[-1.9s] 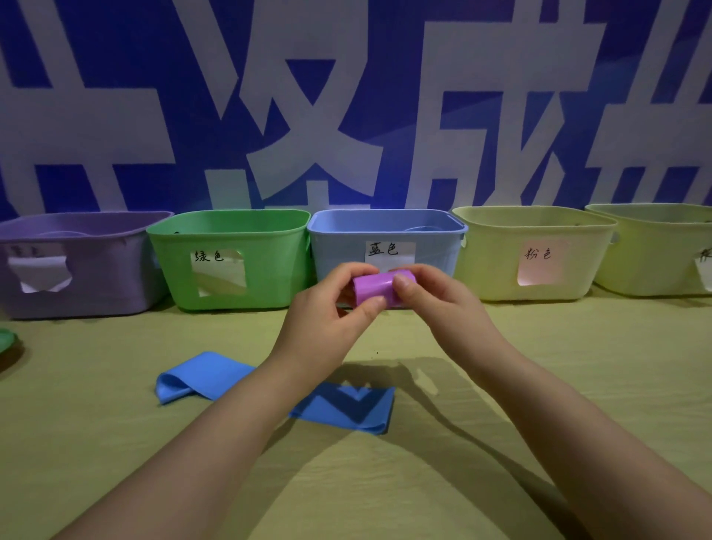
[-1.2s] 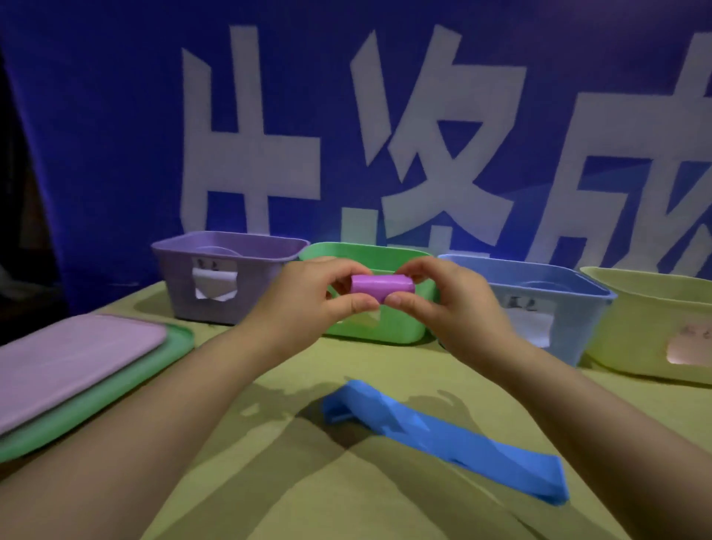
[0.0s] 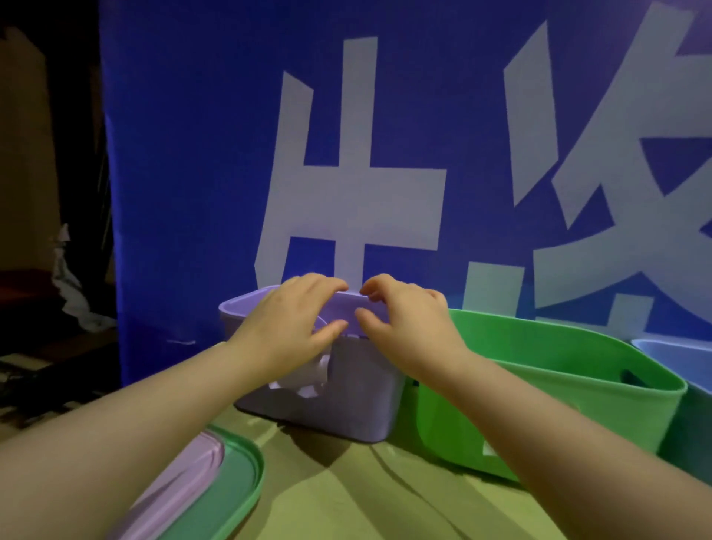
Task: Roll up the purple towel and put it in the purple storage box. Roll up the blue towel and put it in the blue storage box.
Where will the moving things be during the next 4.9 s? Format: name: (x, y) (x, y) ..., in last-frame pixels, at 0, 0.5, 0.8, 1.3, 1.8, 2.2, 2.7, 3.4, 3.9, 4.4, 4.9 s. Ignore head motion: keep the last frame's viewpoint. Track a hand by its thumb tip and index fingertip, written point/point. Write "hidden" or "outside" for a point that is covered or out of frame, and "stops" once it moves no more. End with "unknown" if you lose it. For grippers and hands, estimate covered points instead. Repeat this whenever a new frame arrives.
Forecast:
left hand: (351, 317)/(349, 281) (495, 366)/(463, 362) outside outside outside unknown
right hand: (358, 303)/(358, 285) (497, 352)/(480, 350) outside outside outside outside unknown

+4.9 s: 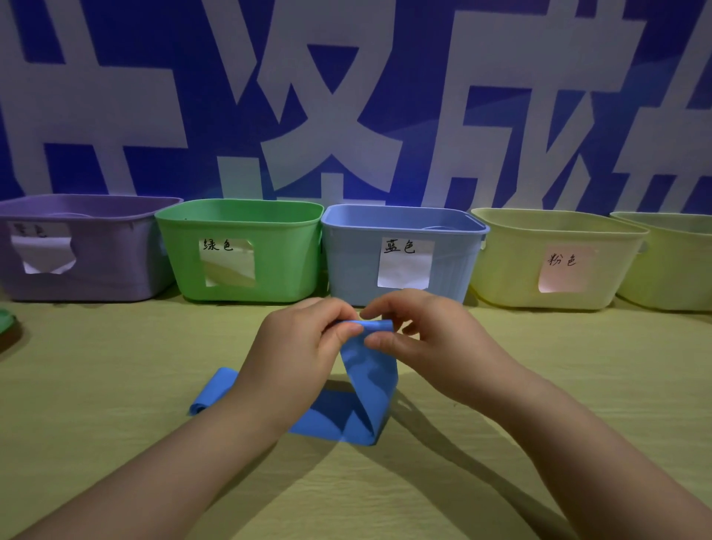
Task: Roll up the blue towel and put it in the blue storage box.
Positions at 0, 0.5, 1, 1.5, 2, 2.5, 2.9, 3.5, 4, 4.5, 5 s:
blue towel: (356, 406) (357, 406) (361, 391) (361, 382) (359, 373) (363, 364) (356, 358) (354, 357) (359, 364) (365, 350) (379, 378)
left hand: (363, 321)/(360, 327) (368, 338)/(366, 334) (371, 323)/(377, 319) (364, 322)/(368, 327) (368, 321)/(371, 330) (365, 324)/(370, 319) (363, 312)/(362, 323) (362, 306)/(366, 323) (380, 320)/(366, 307) (369, 311)/(361, 304) (374, 318)/(370, 315)
right hand: (359, 330)/(355, 320) (367, 324)/(362, 329) (366, 323)/(368, 323) (368, 321)/(369, 310) (359, 322)/(360, 311) (368, 306)/(380, 330) (369, 307)/(381, 325) (357, 313)/(361, 325) (362, 306)/(365, 297) (370, 287)/(369, 298) (386, 281)/(385, 321)

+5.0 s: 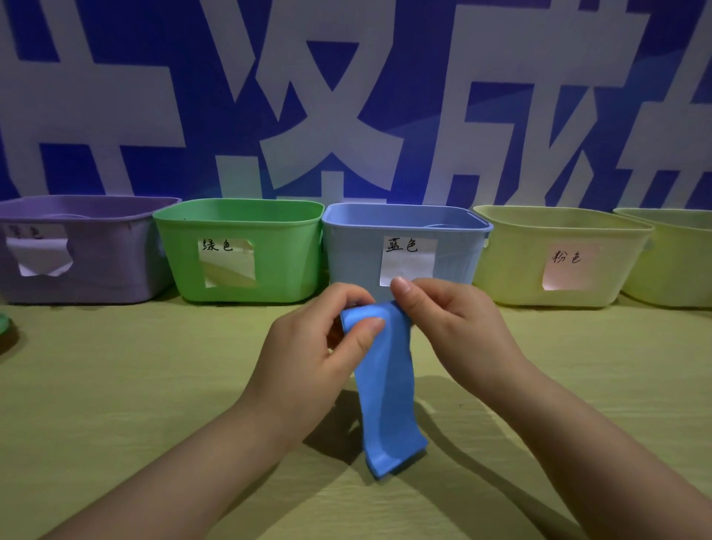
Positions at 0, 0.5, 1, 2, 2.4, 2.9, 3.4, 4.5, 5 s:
blue towel: (385, 381) (366, 363) (374, 351) (365, 318) (365, 311) (361, 321) (378, 309) (413, 211) hidden
left hand: (380, 319)/(375, 315) (377, 320)/(369, 301) (373, 320)/(369, 288) (372, 318)/(362, 299) (382, 325)/(372, 299) (363, 301)/(363, 294) (383, 325)/(382, 301) (407, 213)/(402, 186) (411, 189)/(414, 186)
right hand: (392, 281)/(390, 322) (372, 305)/(372, 298) (370, 307)/(368, 297) (368, 307)/(363, 296) (377, 302)/(370, 293) (365, 313)/(355, 306) (381, 320)/(377, 289) (425, 208)/(417, 190) (414, 198)/(404, 201)

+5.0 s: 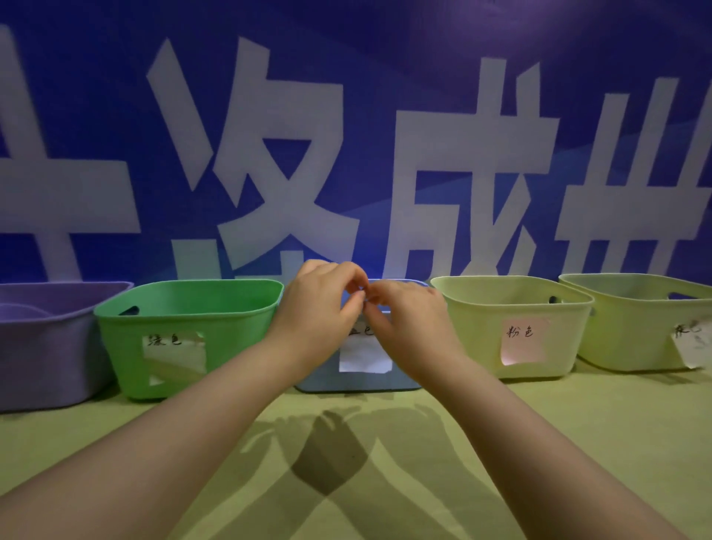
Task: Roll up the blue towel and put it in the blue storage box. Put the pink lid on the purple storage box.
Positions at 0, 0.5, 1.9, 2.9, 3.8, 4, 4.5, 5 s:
left hand: (360, 285)/(364, 281) outside outside outside outside outside outside outside
right hand: (364, 293)/(355, 293) outside outside (7, 310)/(66, 274) (2, 157)/(14, 164) (13, 169)/(20, 177) (58, 227)/(64, 238) (92, 257)/(108, 270)

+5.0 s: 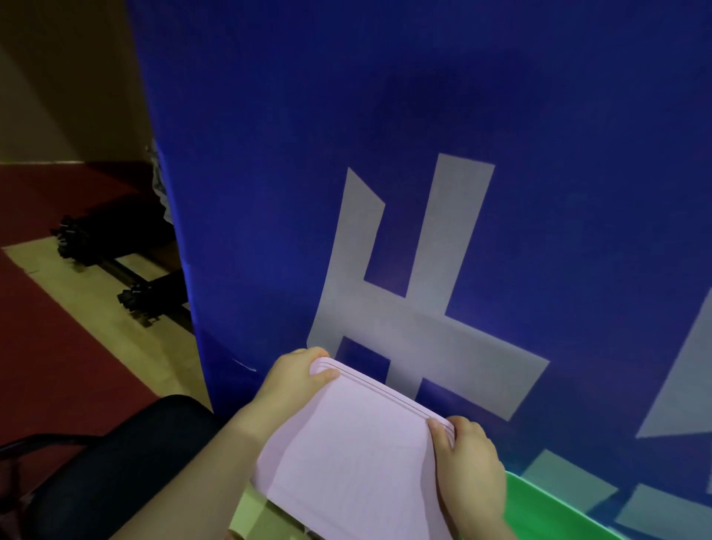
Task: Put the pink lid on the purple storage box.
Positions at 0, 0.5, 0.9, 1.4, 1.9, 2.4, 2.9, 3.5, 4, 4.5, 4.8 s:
pink lid: (356, 454) (361, 459) (363, 457) (367, 459) (368, 462) (368, 465) (368, 451) (367, 458) (373, 465) stops
left hand: (333, 365)/(328, 362) (334, 373)/(328, 376) (335, 373)/(330, 378) (338, 370)/(336, 375) (342, 371)/(337, 374) (343, 373)/(331, 378) (344, 369)/(340, 368) (363, 415)/(355, 383) (381, 439)/(356, 387) (364, 426)/(353, 387) (356, 419)/(348, 387)
right hand: (434, 416)/(439, 421) (439, 424)/(433, 427) (439, 425)/(432, 426) (441, 428)/(438, 437) (442, 425)/(446, 431) (444, 429)/(449, 438) (432, 452)/(440, 460) (402, 455)/(418, 482) (398, 465)/(414, 490) (397, 496)/(427, 437) (392, 473)/(430, 438)

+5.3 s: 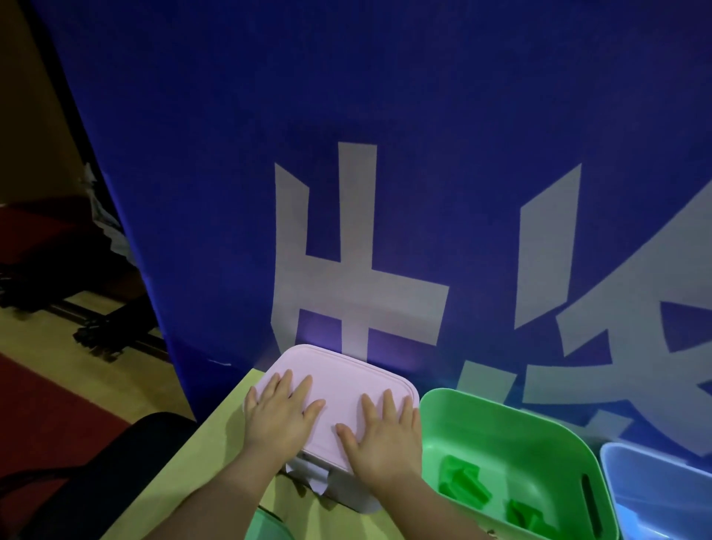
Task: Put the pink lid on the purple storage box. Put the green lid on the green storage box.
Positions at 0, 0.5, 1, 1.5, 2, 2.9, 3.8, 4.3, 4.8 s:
green lid: (267, 527) (267, 527) (267, 527) outside outside (357, 488) (535, 460) (515, 466) (509, 456)
left hand: (319, 392)/(308, 366) (310, 402)/(297, 364) outside outside outside (312, 472)/(311, 443) (482, 390)/(464, 355) (459, 385)/(437, 359) (453, 385)/(433, 366)
right hand: (346, 424)/(367, 386) (328, 423)/(336, 399) outside outside outside (392, 485)/(414, 447) (588, 424)/(610, 415) (564, 401)/(578, 398) (556, 400)/(576, 388)

